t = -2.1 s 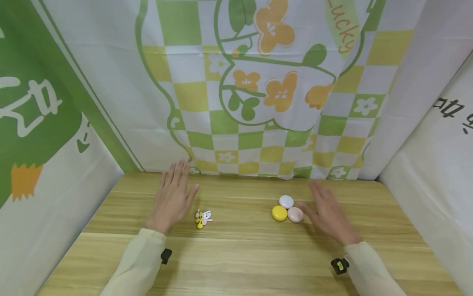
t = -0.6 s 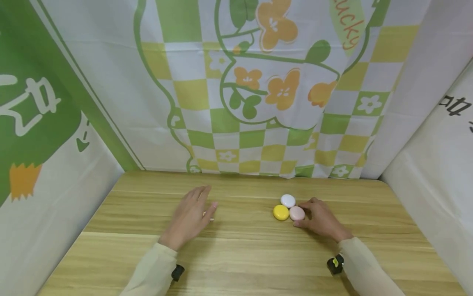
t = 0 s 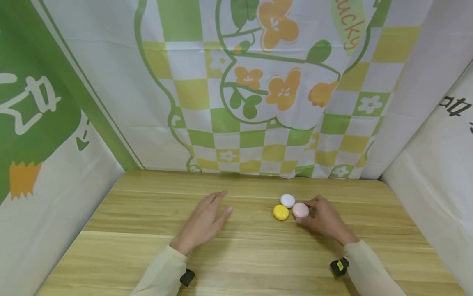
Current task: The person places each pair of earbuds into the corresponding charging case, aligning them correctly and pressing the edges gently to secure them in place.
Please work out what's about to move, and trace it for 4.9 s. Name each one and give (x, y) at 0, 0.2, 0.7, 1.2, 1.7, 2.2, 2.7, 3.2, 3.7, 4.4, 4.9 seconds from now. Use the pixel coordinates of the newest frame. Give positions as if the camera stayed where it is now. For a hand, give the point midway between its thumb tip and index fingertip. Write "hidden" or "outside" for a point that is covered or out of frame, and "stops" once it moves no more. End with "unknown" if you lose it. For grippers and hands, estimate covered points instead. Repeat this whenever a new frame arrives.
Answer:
pink charging case: (301, 210) (296, 209) (278, 207) (266, 211) (262, 215) stops
left hand: (223, 198) (229, 200) (241, 206) (251, 210) (251, 215) (246, 213) (247, 215) (247, 216) (248, 213) (250, 209) (249, 207)
right hand: (291, 210) (287, 208) (270, 208) (257, 213) (254, 216) stops

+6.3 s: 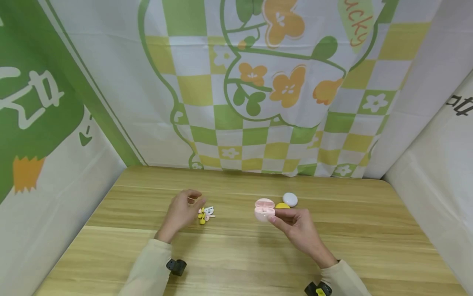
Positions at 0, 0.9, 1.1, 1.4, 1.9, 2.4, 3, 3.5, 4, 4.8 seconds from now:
pink earbud: (200, 210) (201, 207) (198, 208) (198, 210) (196, 210) (195, 209) (195, 210) (196, 207) (218, 199) (247, 200)
left hand: (199, 195) (197, 205) (195, 209) (192, 212) (192, 213) (192, 212) (192, 213) (194, 209) (216, 202) (243, 204)

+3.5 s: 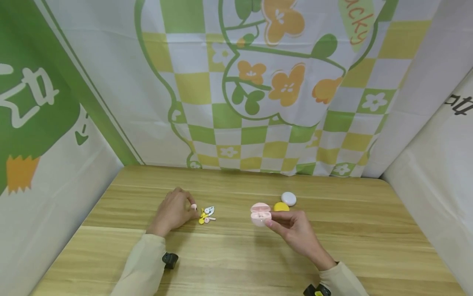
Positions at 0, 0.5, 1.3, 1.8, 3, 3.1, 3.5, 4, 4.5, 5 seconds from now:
pink earbud: (194, 207) (217, 199) (246, 200) (250, 205) (252, 208) stops
left hand: (192, 208) (214, 202) (242, 204) (246, 206) (245, 208) (244, 207) (228, 198) (205, 213) (203, 220) (205, 220)

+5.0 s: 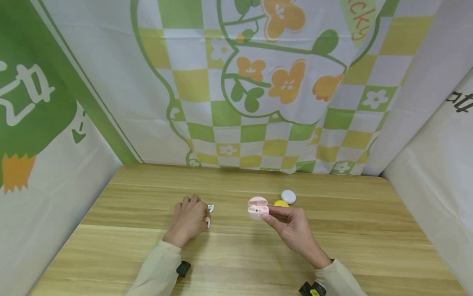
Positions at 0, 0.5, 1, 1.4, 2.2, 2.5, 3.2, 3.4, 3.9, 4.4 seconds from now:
pink earbud: (208, 222) (207, 220) (208, 220) (213, 217) (223, 207) (227, 202) (240, 200) (247, 202) (251, 206) (257, 211)
left hand: (204, 219) (205, 223) (206, 219) (210, 217) (222, 207) (226, 202) (238, 199) (243, 201) (250, 205) (251, 207)

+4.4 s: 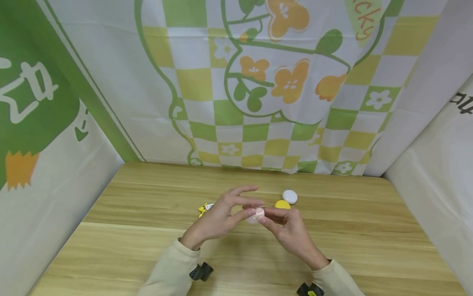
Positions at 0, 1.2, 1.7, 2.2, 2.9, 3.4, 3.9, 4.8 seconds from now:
pink charging case: (256, 215) (255, 213) (257, 210) (255, 210) (257, 213) (280, 210) (311, 204) (311, 197)
left hand: (253, 206) (244, 206) (246, 209) (244, 208) (246, 210) (233, 198) (222, 196) (218, 195)
right hand: (250, 212) (251, 212) (254, 209) (250, 209) (249, 212) (271, 209) (300, 202) (301, 197)

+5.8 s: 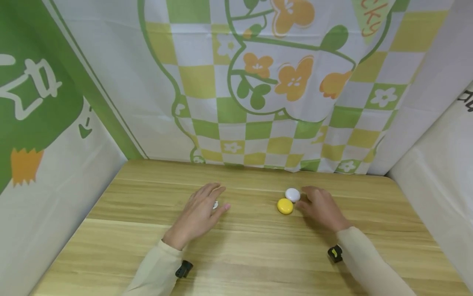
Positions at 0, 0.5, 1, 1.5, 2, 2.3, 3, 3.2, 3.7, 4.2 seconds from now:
yellow charging case: (285, 206) (285, 206) (284, 204) (285, 205) (284, 205) (284, 205) (280, 206) (275, 206) (263, 209) (259, 211)
right hand: (290, 196) (282, 203) (277, 203) (275, 206) (276, 208) (277, 204) (272, 208) (269, 209) (256, 214) (256, 214)

